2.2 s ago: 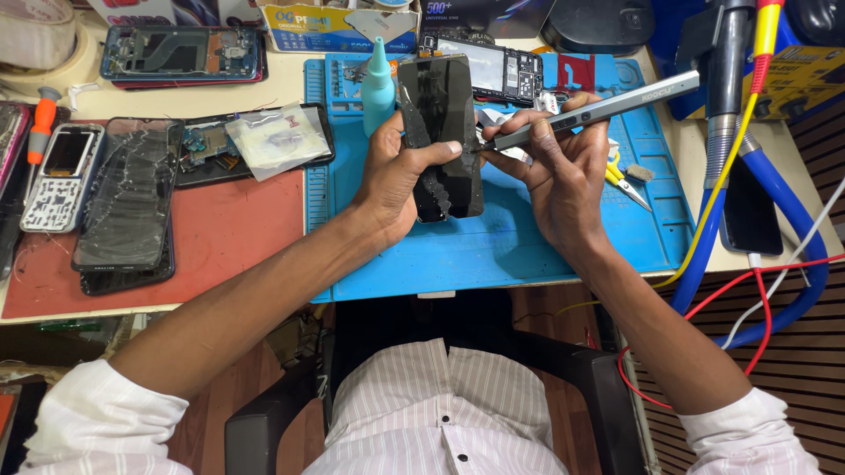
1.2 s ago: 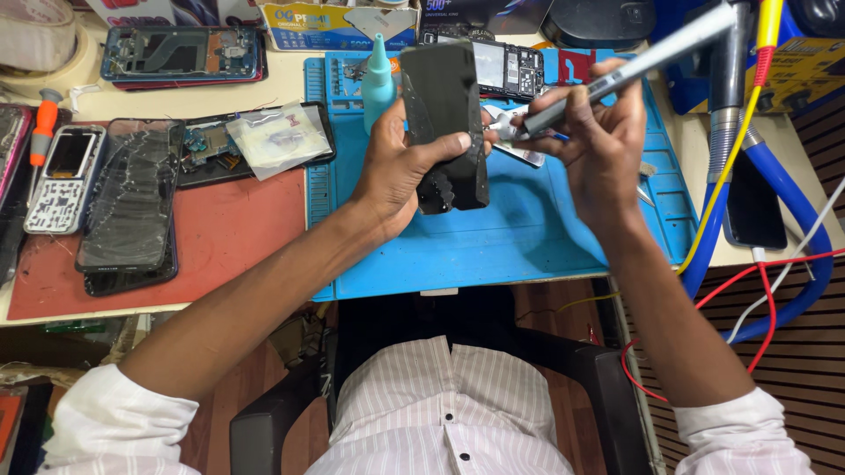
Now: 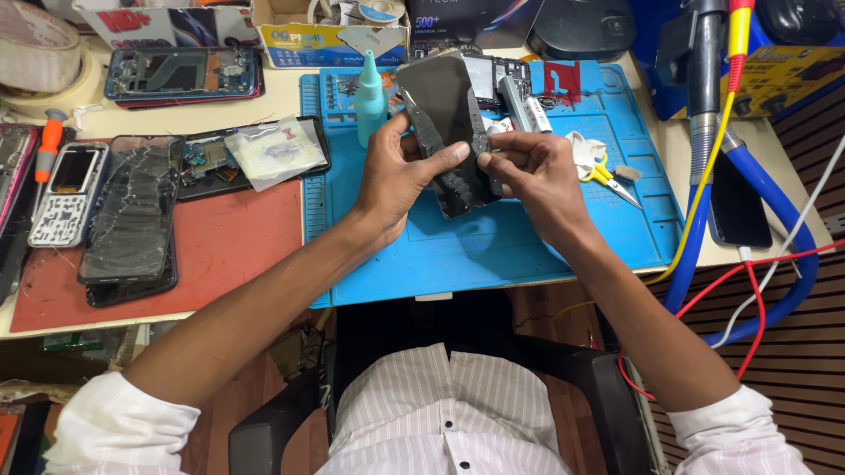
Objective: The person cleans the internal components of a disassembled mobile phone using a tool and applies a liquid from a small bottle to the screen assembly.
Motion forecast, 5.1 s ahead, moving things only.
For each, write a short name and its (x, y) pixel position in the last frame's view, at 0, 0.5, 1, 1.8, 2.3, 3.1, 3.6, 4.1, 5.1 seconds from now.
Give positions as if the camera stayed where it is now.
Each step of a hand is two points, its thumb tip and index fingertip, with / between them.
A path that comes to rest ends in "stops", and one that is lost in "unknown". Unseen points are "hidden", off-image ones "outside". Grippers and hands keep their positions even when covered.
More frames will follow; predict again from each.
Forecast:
cracked black phone screen: (446, 133) (451, 137) (450, 137) (453, 139) (455, 147) (456, 147) (486, 179) (449, 190) (423, 154)
small teal squeeze bottle: (371, 104) (371, 104) (371, 104) (371, 104) (371, 104) (371, 104) (371, 104) (385, 103) (523, 143)
left hand: (463, 153)/(449, 122) (468, 158)/(454, 134) (467, 159)/(456, 130) (468, 159)/(454, 134) (470, 163)/(458, 136) (474, 166)/(460, 139) (480, 207)/(500, 171) (483, 213)/(481, 185) (386, 120)/(455, 139)
right hand: (484, 160)/(481, 147) (496, 141)/(480, 157) (485, 157)/(477, 156) (504, 147)/(483, 161) (488, 155)/(480, 158) (494, 158)/(485, 171) (478, 147)/(477, 124) (363, 133)/(370, 82) (510, 169)/(504, 123)

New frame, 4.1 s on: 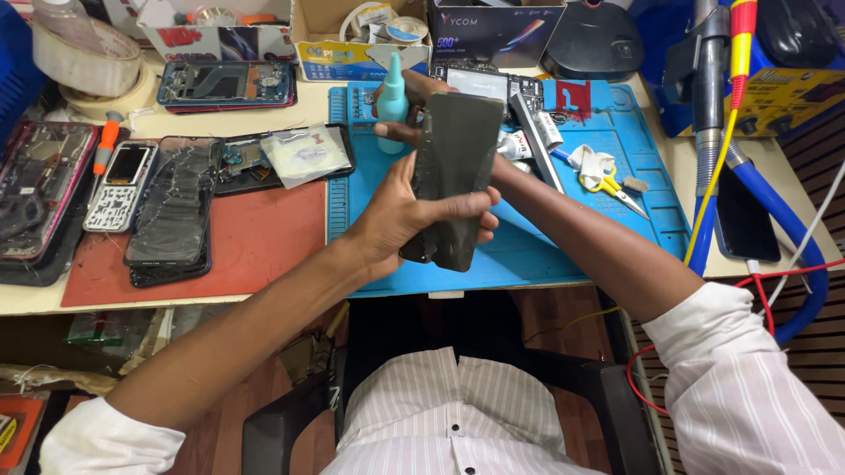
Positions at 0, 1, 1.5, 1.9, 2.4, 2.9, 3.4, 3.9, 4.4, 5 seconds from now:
cracked black phone screen: (453, 181) (427, 154) (423, 155) (370, 134) (348, 123) (439, 145) (478, 119) (478, 119) (477, 120) (409, 137)
small teal squeeze bottle: (392, 108) (519, 140) (540, 96) (469, 113) (409, 94) stops
left hand: (484, 199)/(481, 178) (393, 123)/(457, 140) (421, 129)/(439, 133) (389, 121)/(381, 107) (383, 136)/(349, 87) (456, 167)/(451, 121) (503, 136)/(500, 104) (493, 141)/(489, 107) (467, 103)/(479, 101) (327, 90)/(427, 99)
right hand: (373, 135)/(379, 90) (508, 165)/(501, 123) (529, 108)/(532, 78) (453, 132)/(467, 106) (405, 127)/(411, 77) (484, 95)/(468, 73) (511, 73)/(496, 71) (515, 75)/(504, 115) (513, 74)/(505, 116) (435, 74)/(428, 117)

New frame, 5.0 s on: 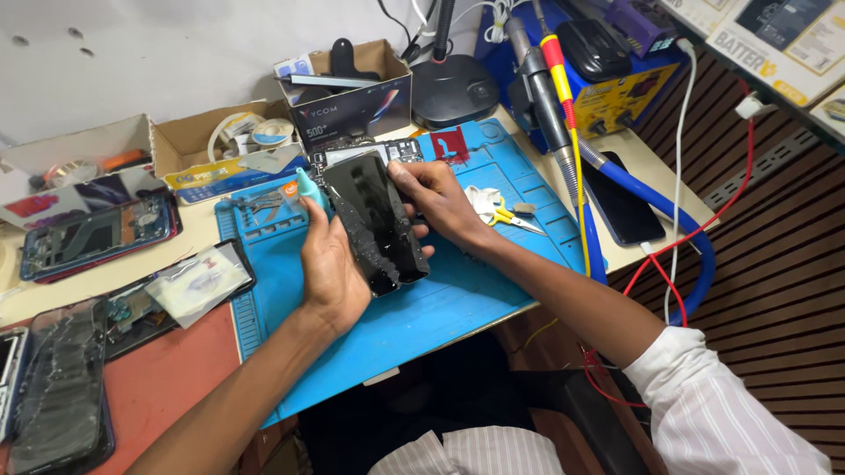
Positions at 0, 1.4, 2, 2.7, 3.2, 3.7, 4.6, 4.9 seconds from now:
cracked black phone screen: (375, 222) (416, 209) (407, 209) (441, 157) (442, 158) (438, 158) (419, 178) (418, 179)
small teal squeeze bottle: (312, 195) (312, 195) (312, 195) (396, 243) (342, 224) (333, 207) (322, 206) (322, 206)
left hand: (297, 197)/(388, 187) (428, 196)/(420, 180) (416, 192)/(415, 183) (395, 284)/(381, 218) (340, 218)/(332, 193) (352, 202)/(338, 160) (434, 184)/(431, 178) (436, 189)/(435, 181)
right hand: (392, 166)/(391, 200) (455, 204)/(444, 189) (450, 208)/(436, 191) (472, 163)/(461, 151) (473, 165)/(463, 149) (468, 169)/(460, 151) (459, 189)/(447, 167) (455, 184)/(445, 168)

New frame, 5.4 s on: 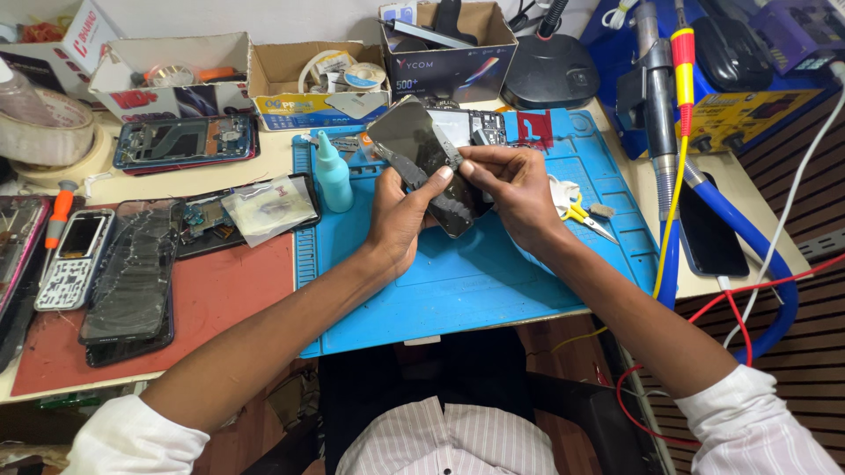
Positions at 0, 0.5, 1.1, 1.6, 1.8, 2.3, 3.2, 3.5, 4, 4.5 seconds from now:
left hand: (445, 172)/(439, 167) (456, 177)/(460, 179) (439, 163)/(449, 175) (440, 166)/(447, 175) (444, 170)/(453, 181) (444, 170)/(452, 179) (448, 175)/(456, 179) (447, 174)/(451, 184) stops

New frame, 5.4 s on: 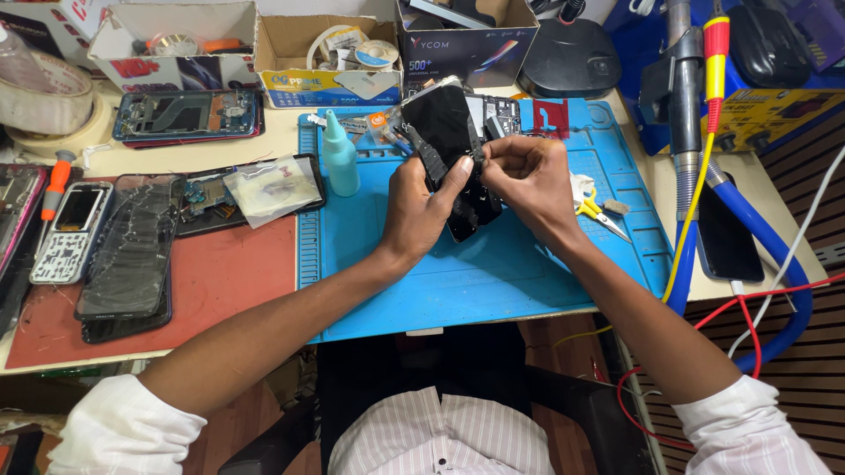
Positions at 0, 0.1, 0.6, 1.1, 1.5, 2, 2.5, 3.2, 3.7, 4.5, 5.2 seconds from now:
left hand: (470, 162)/(448, 195) (469, 163)/(446, 194) (465, 159)/(452, 179) (462, 157)/(451, 171) (464, 158)/(449, 177) (459, 154)/(450, 178) (459, 153)/(456, 170) (459, 153)/(455, 174) (459, 153)/(460, 162) (457, 153)/(458, 165) (463, 154)/(465, 161)

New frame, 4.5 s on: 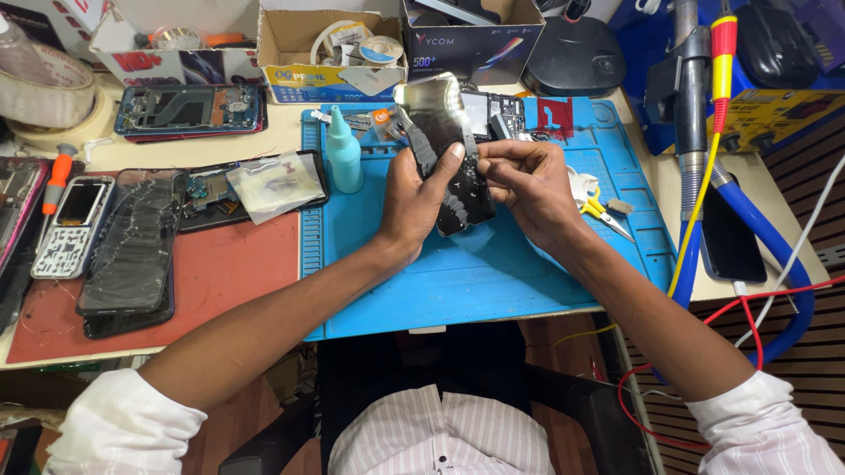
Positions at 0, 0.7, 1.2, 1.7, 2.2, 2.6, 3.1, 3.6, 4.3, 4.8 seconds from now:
left hand: (460, 149)/(460, 161) (466, 150)/(468, 157) (471, 151)/(472, 164) (458, 142)/(460, 151) (466, 150)/(469, 167) (453, 143)/(458, 169) (439, 134)/(447, 155) (451, 138)/(456, 159) (452, 143)/(458, 160) (466, 149)/(471, 161)
right hand: (482, 161)/(472, 154) (484, 154)/(478, 155) (489, 146)/(485, 154) (488, 161)/(477, 144) (481, 145)/(484, 158) (473, 155)/(475, 148) (477, 170)/(465, 142) (482, 157)/(474, 153) (481, 151)/(477, 157) (482, 148)/(487, 161)

